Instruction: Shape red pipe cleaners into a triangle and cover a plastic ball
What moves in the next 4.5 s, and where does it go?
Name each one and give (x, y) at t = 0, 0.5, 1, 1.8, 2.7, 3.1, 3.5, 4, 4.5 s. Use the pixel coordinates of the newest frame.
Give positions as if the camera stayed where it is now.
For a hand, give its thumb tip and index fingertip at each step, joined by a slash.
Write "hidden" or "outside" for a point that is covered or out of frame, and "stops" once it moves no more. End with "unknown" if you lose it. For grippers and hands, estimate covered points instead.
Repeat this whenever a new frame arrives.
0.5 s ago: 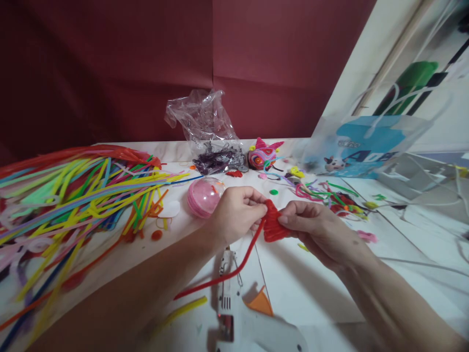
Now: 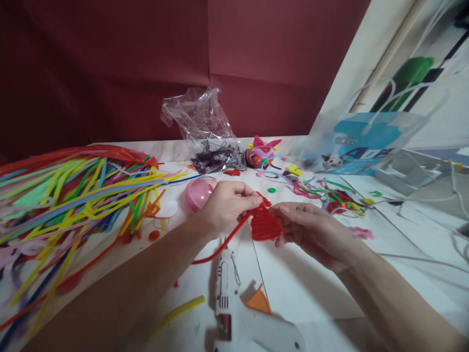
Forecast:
long red pipe cleaner: (224, 244) (225, 244) (226, 246) (237, 257) (235, 254) (235, 254) (235, 254) (235, 255) (232, 257)
left hand: (264, 200)/(262, 205) (262, 200)/(262, 204) (263, 201)/(263, 202) (270, 208)/(272, 199) (264, 200)/(265, 194) (263, 201)/(264, 195) (266, 201)/(266, 196) (266, 201)/(265, 196) (264, 204)/(264, 200)
right hand: (275, 211)/(271, 222) (280, 213)/(282, 226) (278, 217)/(280, 224) (279, 222)/(280, 225) (283, 212)/(284, 227) (276, 224)/(277, 232) (279, 225)/(278, 231) (279, 225)/(279, 231) (276, 214)/(273, 234)

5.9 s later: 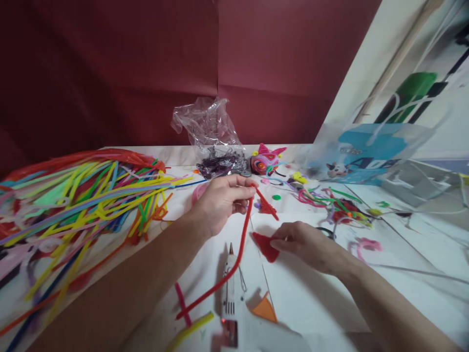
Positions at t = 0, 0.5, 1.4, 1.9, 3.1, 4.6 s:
long red pipe cleaner: (239, 259) (257, 271) (272, 258) (256, 256) (257, 256) (201, 250)
red pipe cleaner triangle: (267, 246) (278, 249) (278, 249) (273, 253) (289, 221) (298, 213)
left hand: (257, 192)/(257, 187) (289, 228)/(286, 211) (290, 235)/(285, 243) (268, 230)/(276, 236) (274, 230)/(277, 233) (260, 219)/(264, 220)
right hand: (275, 242)/(278, 253) (286, 223)/(286, 229) (297, 203)/(291, 210) (275, 247)/(278, 247) (289, 217)/(289, 220) (307, 207)/(307, 205)

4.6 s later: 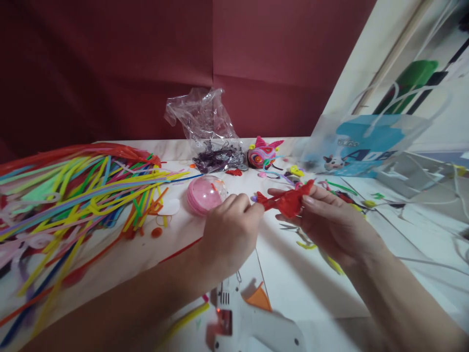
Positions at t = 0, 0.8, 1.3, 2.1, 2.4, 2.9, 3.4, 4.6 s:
long red pipe cleaner: (194, 243) (280, 251) (284, 256) (281, 257) (277, 255) (304, 255) (280, 258) (286, 261)
red pipe cleaner triangle: (291, 203) (303, 199) (279, 216) (275, 213) (275, 209) (276, 213) (275, 213) (285, 218)
left hand: (255, 211)/(259, 212) (267, 210)/(268, 214) (266, 220)/(271, 223) (264, 215)/(266, 223) (261, 212)/(263, 220) (260, 214)/(261, 225) (258, 218)/(261, 227) (270, 218)/(270, 230)
right hand: (301, 198)/(301, 196) (314, 195)/(310, 191) (285, 210)/(294, 216) (281, 207)/(287, 213) (285, 202)/(285, 215) (292, 204)/(295, 213) (287, 203)/(288, 212) (295, 199)/(298, 207)

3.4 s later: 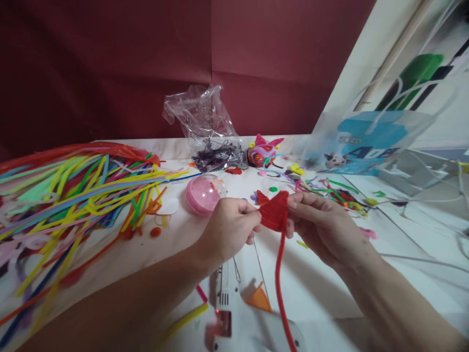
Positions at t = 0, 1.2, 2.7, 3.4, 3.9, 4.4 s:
long red pipe cleaner: (279, 259) (286, 263) (287, 262) (280, 253) (279, 236) (277, 243)
red pipe cleaner triangle: (274, 213) (285, 218) (286, 215) (295, 203) (274, 183) (279, 188)
left hand: (257, 218)/(260, 227) (269, 218)/(269, 230) (270, 214)/(270, 221) (279, 199)/(279, 203) (258, 187)/(259, 192) (263, 192)/(264, 197)
right hand: (286, 202)/(287, 212) (294, 198)/(297, 206) (295, 197)/(299, 203) (311, 187)/(313, 196) (283, 203)/(281, 209) (278, 209)/(284, 215)

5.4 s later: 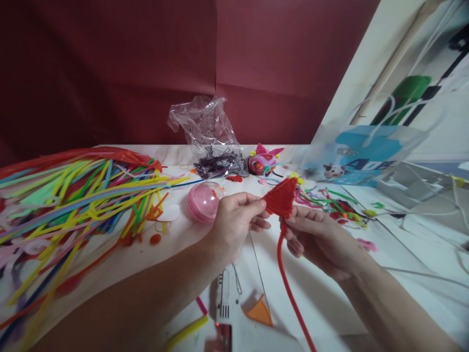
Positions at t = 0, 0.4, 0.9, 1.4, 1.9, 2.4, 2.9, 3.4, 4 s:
long red pipe cleaner: (279, 254) (287, 254) (284, 251) (290, 253) (285, 254) (285, 255) (285, 251) (288, 251) (307, 253)
right hand: (286, 219)/(288, 226) (287, 219)/(289, 225) (283, 215)/(285, 222) (285, 212)/(288, 224) (284, 211)/(286, 220) (285, 212)/(286, 214) (288, 215)/(289, 213) (294, 215)/(294, 216) (292, 211)/(295, 218)

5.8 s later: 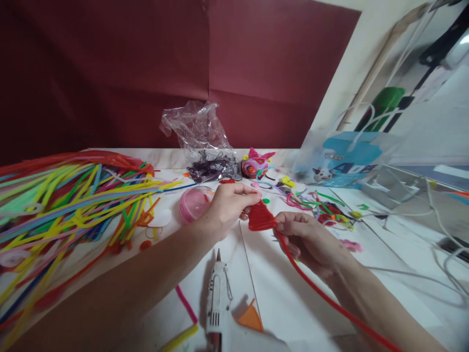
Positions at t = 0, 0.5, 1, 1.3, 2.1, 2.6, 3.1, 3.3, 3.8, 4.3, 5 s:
long red pipe cleaner: (295, 263) (302, 261) (303, 261) (305, 257) (309, 259) (296, 261) (298, 261) (291, 264) (291, 222) (295, 219) (282, 199)
red pipe cleaner triangle: (260, 218) (264, 219) (261, 225) (253, 243) stops
left hand: (262, 197)/(263, 200) (259, 201)/(259, 198) (252, 210)/(256, 200) (252, 220)/(255, 215) (269, 214)/(271, 220) (272, 218)/(278, 221) (262, 216)/(267, 220) (262, 218)/(267, 223) (250, 206)/(252, 206) (252, 213)/(255, 210) (261, 223)/(266, 215)
right hand: (277, 228)/(279, 231) (280, 223)/(281, 226) (278, 222)/(284, 227) (282, 220)/(290, 225) (285, 222)/(292, 226) (279, 222)/(289, 229) (273, 226)/(279, 231) (271, 226)/(280, 233) (268, 223)/(271, 231) (268, 220)/(270, 228) (276, 219)/(269, 226)

